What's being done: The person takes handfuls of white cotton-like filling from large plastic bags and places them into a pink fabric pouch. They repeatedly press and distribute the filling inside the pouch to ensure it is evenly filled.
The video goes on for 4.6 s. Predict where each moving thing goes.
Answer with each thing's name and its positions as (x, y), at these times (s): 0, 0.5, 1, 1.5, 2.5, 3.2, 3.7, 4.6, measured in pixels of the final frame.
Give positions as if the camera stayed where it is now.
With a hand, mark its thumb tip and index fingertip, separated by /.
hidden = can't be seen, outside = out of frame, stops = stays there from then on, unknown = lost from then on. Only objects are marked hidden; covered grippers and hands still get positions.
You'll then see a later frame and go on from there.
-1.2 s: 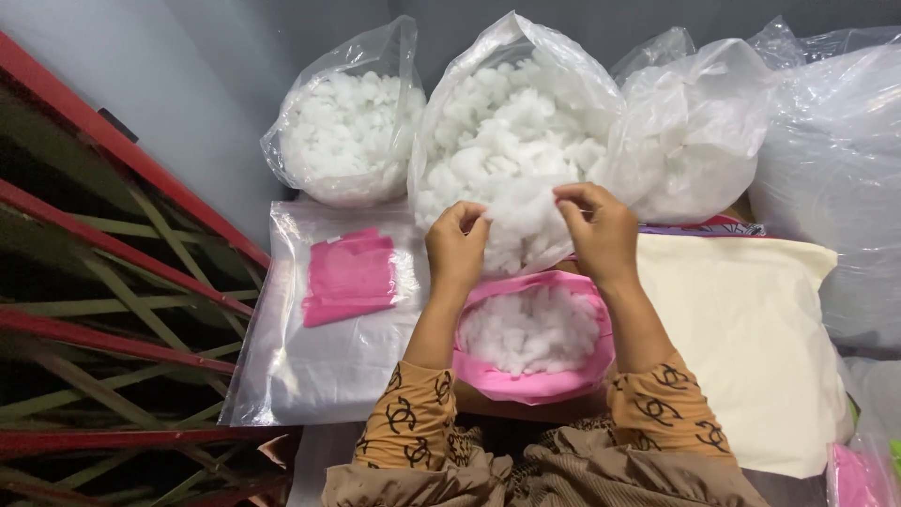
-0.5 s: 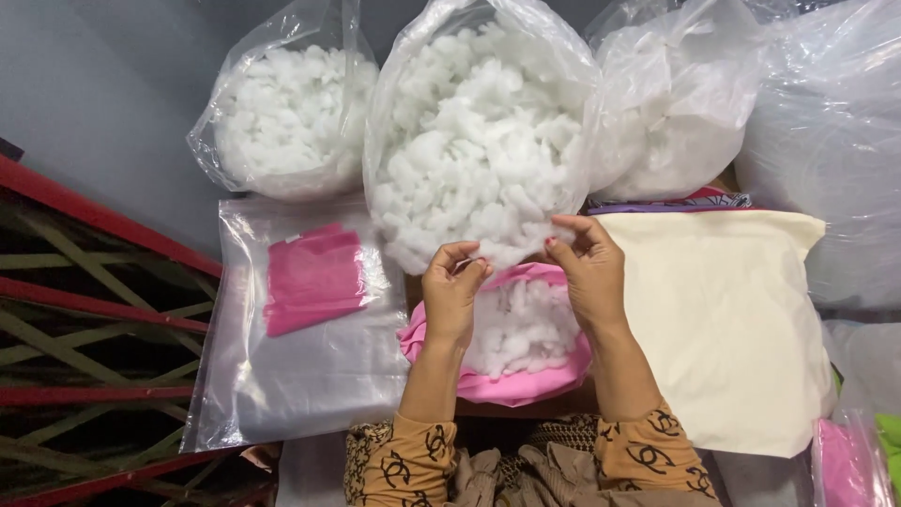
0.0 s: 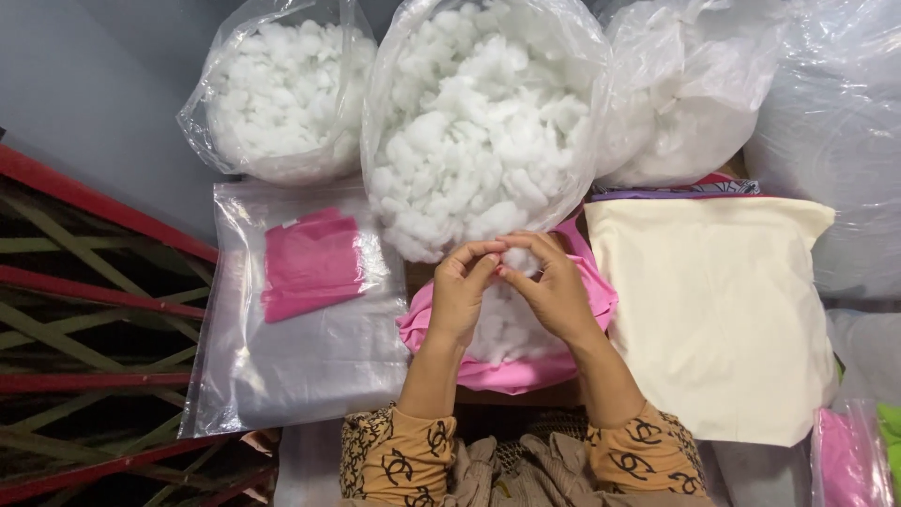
handful of white fiber filling: (515, 258) (517, 241) (513, 231) (514, 231) (514, 271) (501, 259) (489, 246) (527, 266)
left hand: (497, 255)/(501, 243) (488, 249)/(491, 233) (473, 222)/(460, 206) (451, 212)/(438, 205) (499, 286)/(495, 258) (483, 275)/(495, 244) (466, 258)/(465, 232) (494, 258)/(487, 240)
right hand: (498, 273)/(497, 238) (530, 254)/(531, 238) (543, 240)/(556, 213) (575, 230)/(581, 221) (549, 292)/(543, 265) (529, 285)/(524, 245) (522, 283)/(527, 234) (562, 257)/(561, 248)

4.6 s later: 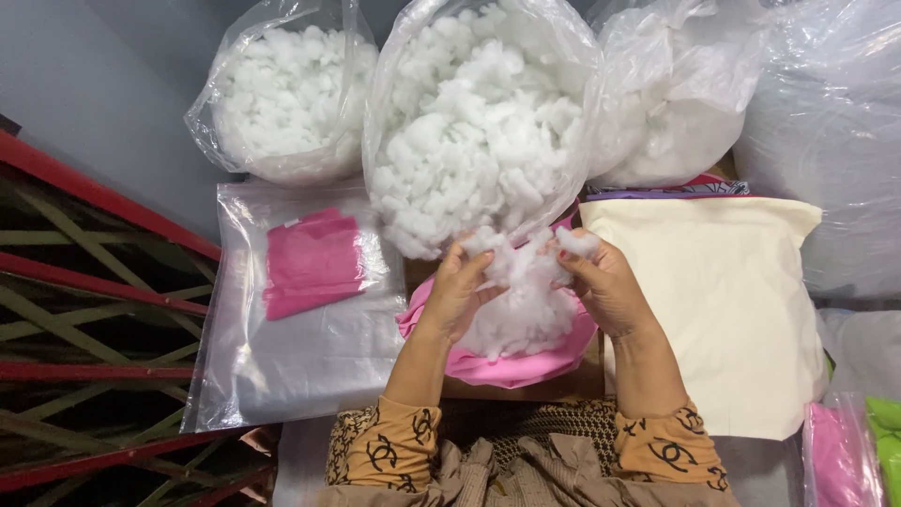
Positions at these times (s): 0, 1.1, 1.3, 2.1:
handful of white fiber filling: (524, 262) (522, 271) (520, 269) (515, 287)
left hand: (492, 255)/(485, 238) (495, 290)/(502, 238) (509, 300)/(502, 239) (496, 290)/(503, 253)
right hand: (558, 253)/(557, 245) (537, 265)/(542, 228) (514, 285)/(524, 230) (552, 299)/(544, 274)

